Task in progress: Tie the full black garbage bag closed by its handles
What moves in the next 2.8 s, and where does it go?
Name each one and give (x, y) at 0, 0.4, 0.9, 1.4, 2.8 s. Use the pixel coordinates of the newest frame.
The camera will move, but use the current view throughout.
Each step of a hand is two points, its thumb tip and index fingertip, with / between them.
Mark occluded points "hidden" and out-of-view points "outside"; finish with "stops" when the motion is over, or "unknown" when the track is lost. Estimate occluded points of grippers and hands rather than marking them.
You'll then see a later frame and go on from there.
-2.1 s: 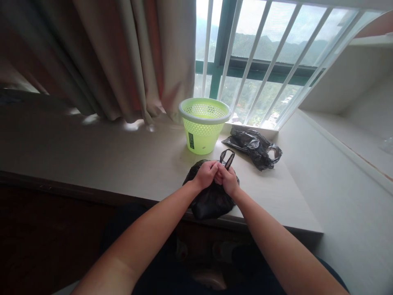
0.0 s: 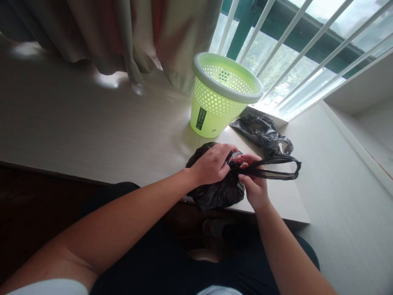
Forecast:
left hand: (224, 163)/(238, 155) (230, 156)/(238, 150) (237, 165)/(240, 167) (239, 164)/(245, 165) (229, 163)/(224, 161)
right hand: (238, 172)/(242, 158) (235, 175)/(235, 165) (239, 164)/(235, 161) (231, 164)/(226, 166) (231, 154)/(233, 171)

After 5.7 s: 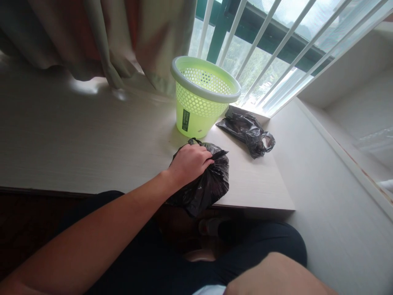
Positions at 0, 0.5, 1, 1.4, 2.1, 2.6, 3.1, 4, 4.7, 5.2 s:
left hand: (213, 161)/(210, 160) (213, 162)/(209, 162) (213, 162)/(209, 162) (211, 159)/(209, 158) (210, 156)/(212, 155) (210, 156)/(210, 158) (212, 157)/(209, 160) (208, 155)/(200, 160) (207, 164)/(211, 165) (208, 163)/(208, 165)

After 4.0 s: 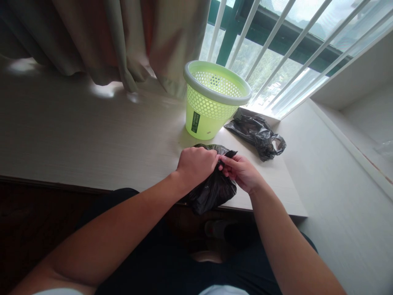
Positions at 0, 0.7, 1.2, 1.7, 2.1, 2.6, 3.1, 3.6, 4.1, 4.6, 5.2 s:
left hand: (217, 156)/(209, 161) (216, 165)/(220, 166) (218, 164)/(218, 166) (216, 163)/(217, 164) (216, 162)/(217, 162) (215, 162)/(216, 162) (214, 162)/(215, 162) (214, 161)/(214, 161) (214, 162)/(214, 162) stops
right hand: (220, 156)/(220, 163) (219, 165)/(220, 165) (217, 167)/(218, 164) (217, 165)/(221, 161) (216, 163)/(221, 160) (217, 162)/(220, 160) (217, 162)/(220, 160) (218, 162)/(219, 159) (221, 163)/(216, 159) stops

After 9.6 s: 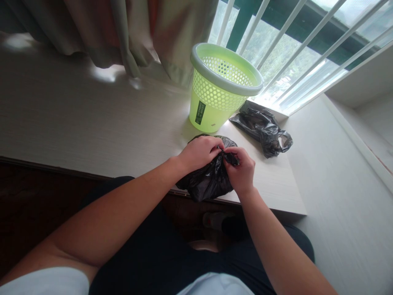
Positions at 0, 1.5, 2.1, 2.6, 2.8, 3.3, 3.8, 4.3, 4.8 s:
left hand: (218, 149)/(223, 151) (219, 149)/(220, 153) (212, 146)/(216, 151) (209, 143)/(213, 148) (208, 142)/(212, 147) (214, 143)/(219, 145) (221, 150)/(217, 155) (224, 153)/(221, 153) (221, 151)/(217, 155)
right hand: (225, 157)/(225, 153) (226, 156)/(226, 153) (226, 155)/(227, 159) (226, 158)/(227, 162) (225, 159)/(228, 163) (226, 157)/(227, 157) (224, 157)/(232, 165) (220, 165)/(229, 165) (227, 166)/(229, 165)

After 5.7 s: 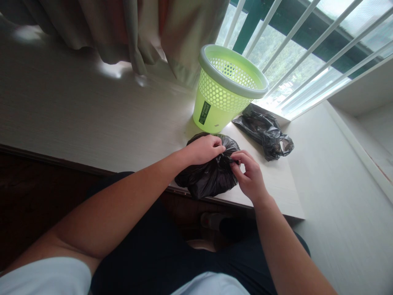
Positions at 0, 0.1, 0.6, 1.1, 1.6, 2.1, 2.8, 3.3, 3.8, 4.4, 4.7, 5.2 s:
full black garbage bag: (208, 166) (208, 167) (208, 166) (208, 166) (208, 166) (208, 166) (208, 166) (208, 166) (206, 167) (200, 167) (199, 165) (198, 164)
left hand: (225, 149)/(216, 153) (225, 149)/(217, 153) (225, 149)/(217, 153) (224, 149)/(216, 152) (224, 148)/(215, 152) (224, 148)/(215, 152) (223, 148)/(214, 152) (224, 148)/(215, 152) (225, 146)/(209, 151) (212, 137)/(206, 144) (209, 132)/(204, 140) (208, 130)/(201, 139)
right hand: (233, 163)/(230, 162) (234, 165)/(229, 163) (227, 163)/(227, 160) (229, 160)/(228, 158) (228, 161)/(228, 160) (227, 160)/(227, 157) (230, 155)/(231, 154) (231, 157)/(233, 152) (218, 163)/(221, 172) (209, 168)/(219, 179) (207, 169)/(218, 179) (207, 164)/(217, 175)

